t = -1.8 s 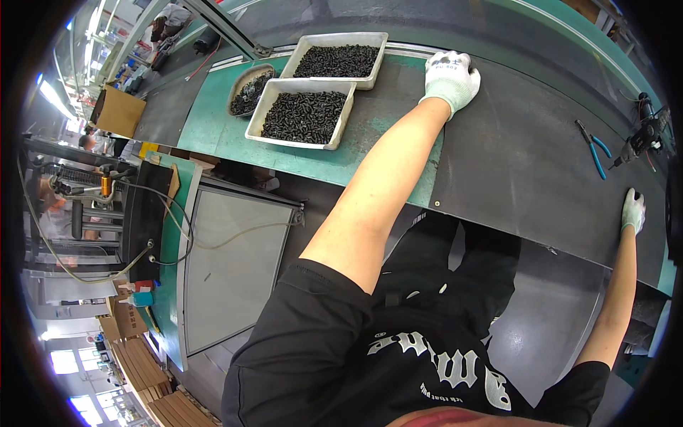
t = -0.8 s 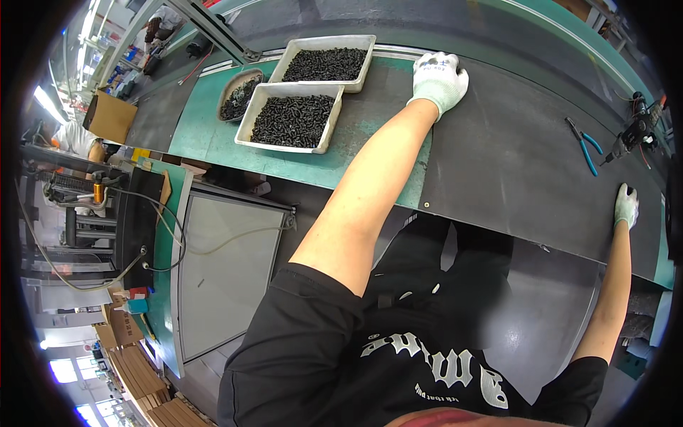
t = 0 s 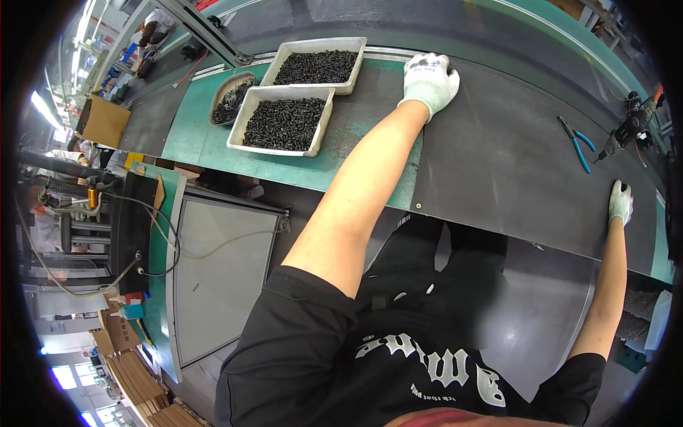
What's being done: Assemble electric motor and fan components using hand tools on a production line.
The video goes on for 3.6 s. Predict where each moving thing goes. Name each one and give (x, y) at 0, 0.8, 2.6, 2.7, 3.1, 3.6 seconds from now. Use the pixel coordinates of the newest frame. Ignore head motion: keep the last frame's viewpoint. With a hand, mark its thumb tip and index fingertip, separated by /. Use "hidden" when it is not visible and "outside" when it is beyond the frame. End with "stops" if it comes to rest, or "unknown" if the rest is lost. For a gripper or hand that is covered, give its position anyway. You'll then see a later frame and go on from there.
right hand: (619, 180)/(629, 185) (634, 211)/(632, 205) (631, 200)/(624, 195) stops

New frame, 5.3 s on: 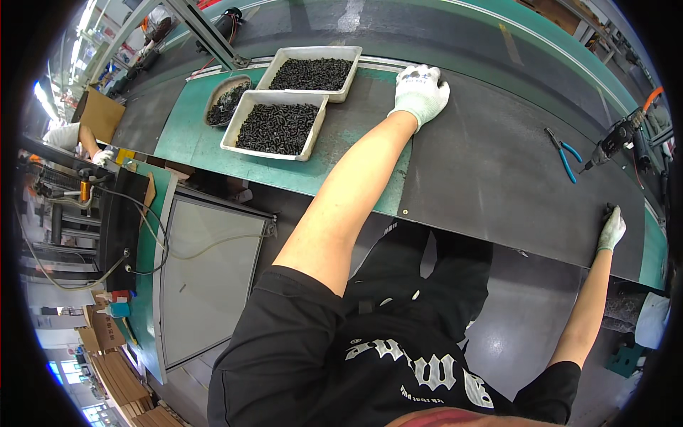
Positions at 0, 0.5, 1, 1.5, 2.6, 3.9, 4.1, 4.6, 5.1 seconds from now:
right hand: (617, 206)/(609, 206) (616, 207)/(608, 208) (601, 197)/(603, 201) (563, 179)/(577, 175) (569, 200)/(582, 186) (459, 79)/(458, 71) (458, 75)/(448, 71) (480, 70)/(462, 73) (481, 73)/(461, 78)

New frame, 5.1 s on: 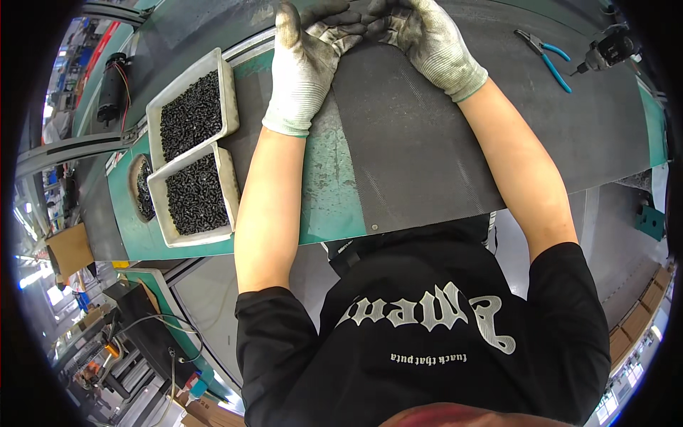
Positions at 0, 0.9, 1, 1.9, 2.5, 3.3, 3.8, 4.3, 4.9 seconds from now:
left hand: (276, 4)/(342, 4) (282, 7)/(343, 3) (282, 6)/(344, 2) (282, 8)/outside (299, 8)/(346, 2) outside outside unknown
right hand: outside/(376, 6) outside outside outside outside outside outside outside (388, 3)/outside

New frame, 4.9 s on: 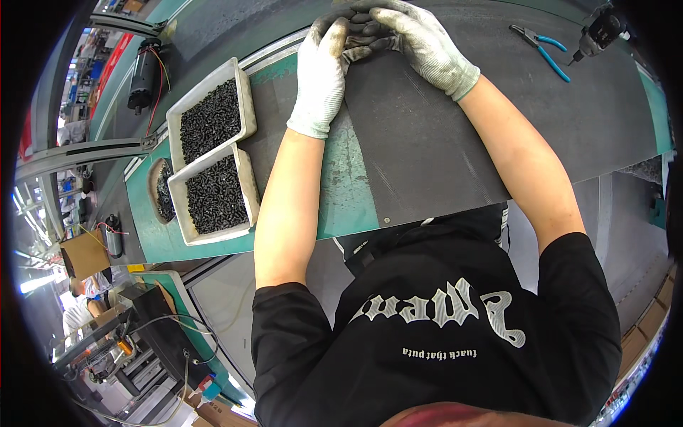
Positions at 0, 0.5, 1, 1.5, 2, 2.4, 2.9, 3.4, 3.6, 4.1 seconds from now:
left hand: (338, 22)/(367, 7) (347, 26)/(350, 14) unknown
right hand: (380, 12)/(356, 10) (363, 26)/(349, 12) stops

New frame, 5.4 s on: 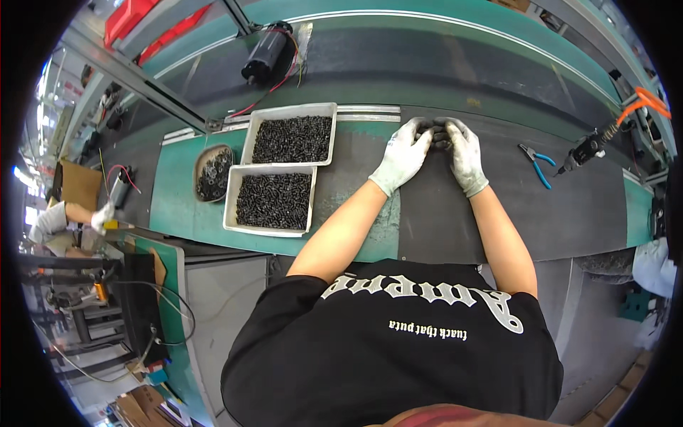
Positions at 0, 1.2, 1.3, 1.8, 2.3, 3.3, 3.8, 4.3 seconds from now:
grey and black electric motor with wires: (267, 53) (283, 48) (279, 52) (400, 56) (474, 135) (483, 141) stops
black pneumatic screwdriver with orange hose: (586, 151) (586, 151) (586, 151) (586, 151) (586, 151) (587, 148) (603, 174) (597, 186)
small black screw: hidden hidden hidden hidden hidden hidden (285, 116) (494, 173)
left hand: (427, 133)/(426, 125) (454, 154)/(457, 142) (446, 156)/(448, 144) (446, 147)/(443, 139) (440, 220)/(433, 206) (288, 119)/(275, 108) (297, 113)/(294, 113) (477, 150)/(500, 161)
right hand: (449, 125)/(436, 122) (249, 71)/(255, 75) (256, 79)/(268, 82) (433, 87)/(454, 83) (468, 193)/(480, 196) (588, 150)/(590, 135) (600, 168)/(603, 140) (601, 216)/(608, 197)

